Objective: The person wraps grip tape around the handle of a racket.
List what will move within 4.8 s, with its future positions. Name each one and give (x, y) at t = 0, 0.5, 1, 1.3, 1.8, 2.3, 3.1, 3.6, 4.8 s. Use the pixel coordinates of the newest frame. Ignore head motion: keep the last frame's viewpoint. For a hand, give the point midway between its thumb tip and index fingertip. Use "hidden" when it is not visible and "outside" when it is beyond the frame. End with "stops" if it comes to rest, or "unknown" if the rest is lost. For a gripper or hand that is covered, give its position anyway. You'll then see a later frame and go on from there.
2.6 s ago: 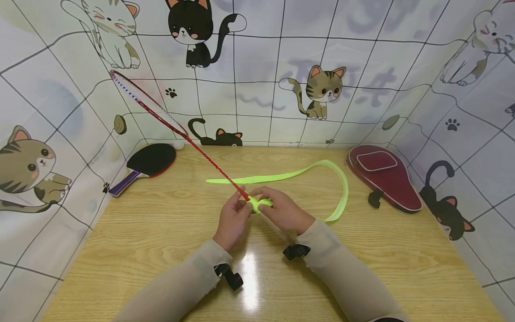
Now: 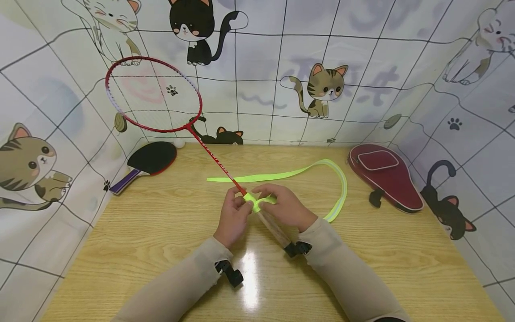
red badminton racket: (201, 142) (201, 141) (197, 145) (197, 146) (191, 151) stops

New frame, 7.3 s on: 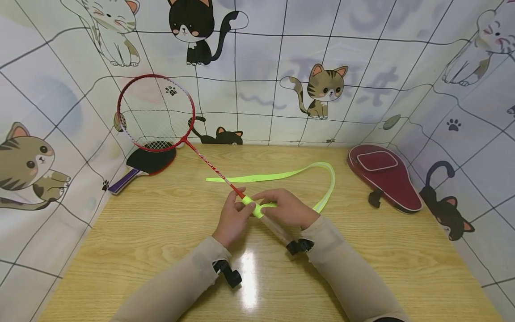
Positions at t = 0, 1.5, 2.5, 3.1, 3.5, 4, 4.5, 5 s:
red badminton racket: (196, 151) (195, 147) (193, 143) (194, 144) (194, 145) (191, 144) (188, 144) (194, 141)

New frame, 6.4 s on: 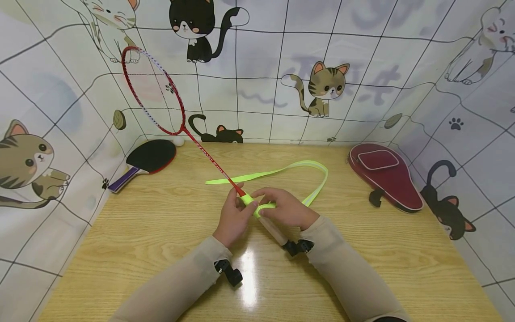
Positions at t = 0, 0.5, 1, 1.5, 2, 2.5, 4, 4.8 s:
red badminton racket: (196, 141) (197, 140) (196, 147) (194, 146) (192, 146) (190, 145) stops
neon yellow grip tape: (315, 164) (313, 163) (311, 162) (307, 161) (305, 161) (303, 160) (298, 160) (295, 159)

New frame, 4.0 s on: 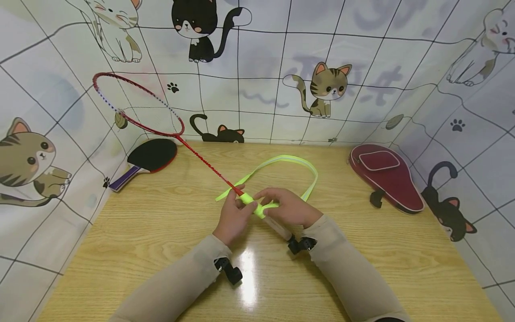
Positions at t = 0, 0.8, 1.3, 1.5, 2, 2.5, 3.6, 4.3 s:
neon yellow grip tape: (299, 160) (296, 159) (293, 159) (292, 159) (289, 160) stops

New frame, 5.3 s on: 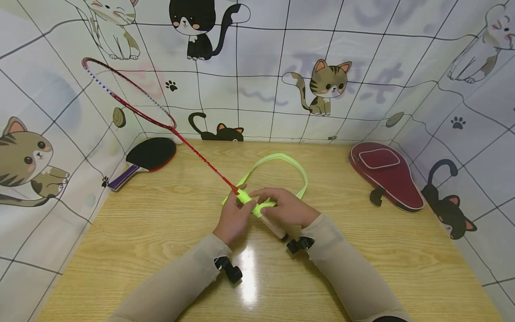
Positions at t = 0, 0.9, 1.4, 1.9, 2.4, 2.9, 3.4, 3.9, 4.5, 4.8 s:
red badminton racket: (186, 142) (191, 137) (195, 132) (188, 133) (186, 135) (188, 136) (191, 138) (190, 137) (198, 135) (197, 134)

